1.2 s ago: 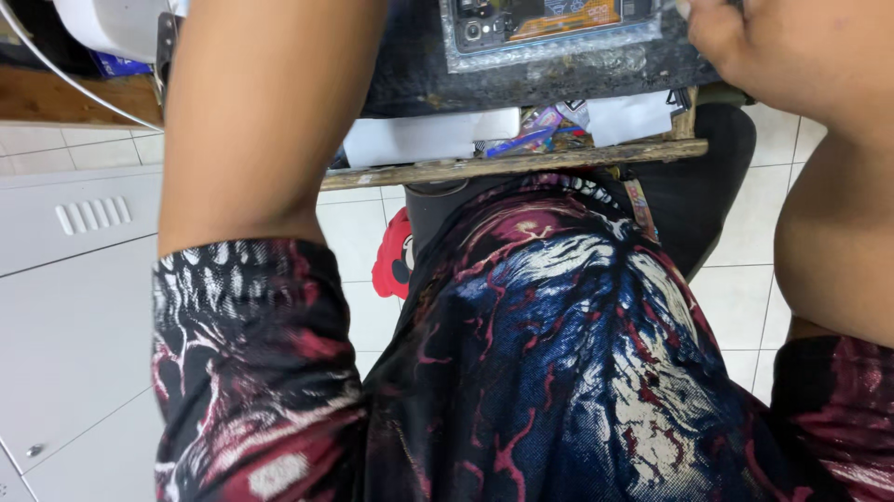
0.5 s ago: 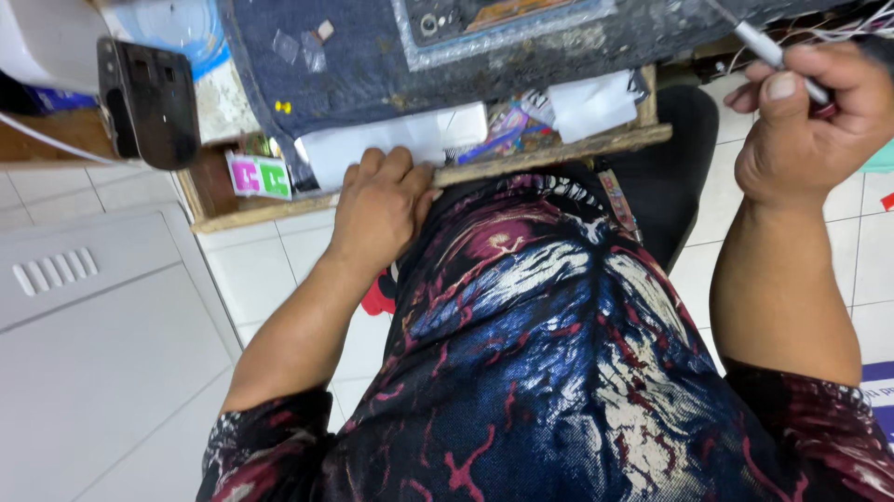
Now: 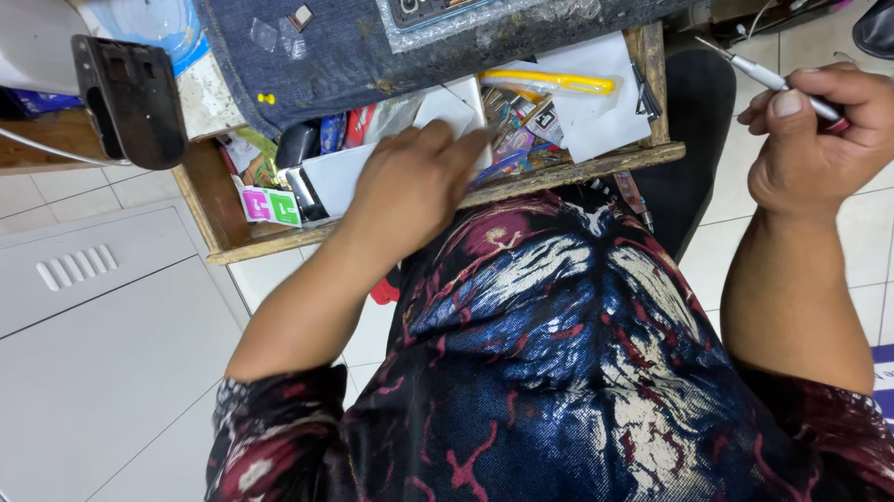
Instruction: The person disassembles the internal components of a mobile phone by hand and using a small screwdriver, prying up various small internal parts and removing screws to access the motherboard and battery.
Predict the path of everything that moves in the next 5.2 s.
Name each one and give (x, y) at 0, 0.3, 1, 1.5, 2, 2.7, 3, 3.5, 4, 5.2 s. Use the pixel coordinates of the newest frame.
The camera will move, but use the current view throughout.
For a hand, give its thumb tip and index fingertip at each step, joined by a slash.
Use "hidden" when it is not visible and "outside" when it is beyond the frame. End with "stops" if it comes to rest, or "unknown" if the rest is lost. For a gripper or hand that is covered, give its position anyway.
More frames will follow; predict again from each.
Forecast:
small silver screwdriver with red cap: (771, 81) (772, 77) (786, 87) (784, 74) (796, 83) (799, 93) (810, 98) (794, 126) (788, 122) (636, 45)
yellow utility knife: (552, 81) (594, 90) hidden hidden hidden hidden hidden hidden hidden (419, 151)
white paper sheet: (598, 100) (600, 100) (581, 61) (524, 75) hidden hidden hidden hidden hidden hidden
flat black and silver phone battery: (647, 95) (647, 95) (647, 95) (647, 95) (630, 102) (585, 96) (568, 94) (545, 91) hidden (496, 112)
left hand: (475, 178)/(485, 140) (555, 107)/(599, 64) (529, 100)/(535, 85) (487, 118)/(478, 101) (603, 106)/(626, 57) (567, 154)/(594, 116) (569, 120)/(601, 92) (503, 123)/(501, 120) (580, 116)/(593, 113) (416, 43)/(434, 30)
right hand: (789, 104)/(805, 91) (792, 99)/(809, 89) (801, 106)/(817, 98) (802, 101)/(819, 93) (814, 105)/(830, 94) (817, 117)/(827, 105) (830, 135)/(834, 119) (816, 168)/(803, 155) (810, 154)/(814, 140) (661, 61)/(680, 39)

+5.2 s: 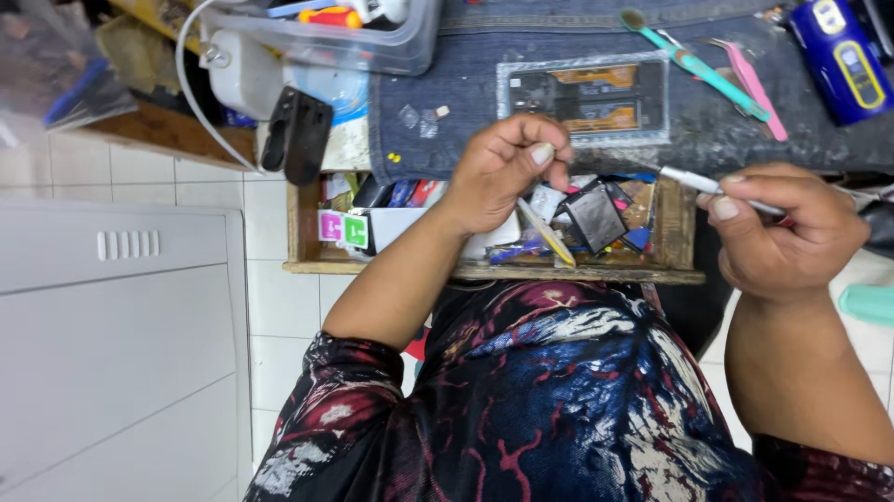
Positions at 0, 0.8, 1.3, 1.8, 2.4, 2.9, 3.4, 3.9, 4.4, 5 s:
small silver screwdriver with red cap: (703, 184) (617, 175) (615, 172) (633, 128) (649, 90) (641, 100) (637, 83) (655, 90) (676, 82) (649, 85)
left hand: (546, 150)/(560, 144) (534, 155)/(555, 159) (547, 160)/(559, 162) (600, 109)/(644, 107) (593, 108)/(636, 104) (586, 104)/(629, 105) (550, 86)/(585, 60) (527, 136)/(537, 52) stops
right hand: (720, 198)/(735, 187) (631, 180)/(640, 170) (631, 179)/(634, 169) (681, 90)/(682, 70) (660, 87)/(658, 74) (660, 97)/(658, 94) (641, 89)/(642, 69) (663, 94)/(647, 73) (665, 95)/(661, 77) (654, 88)/(659, 80)

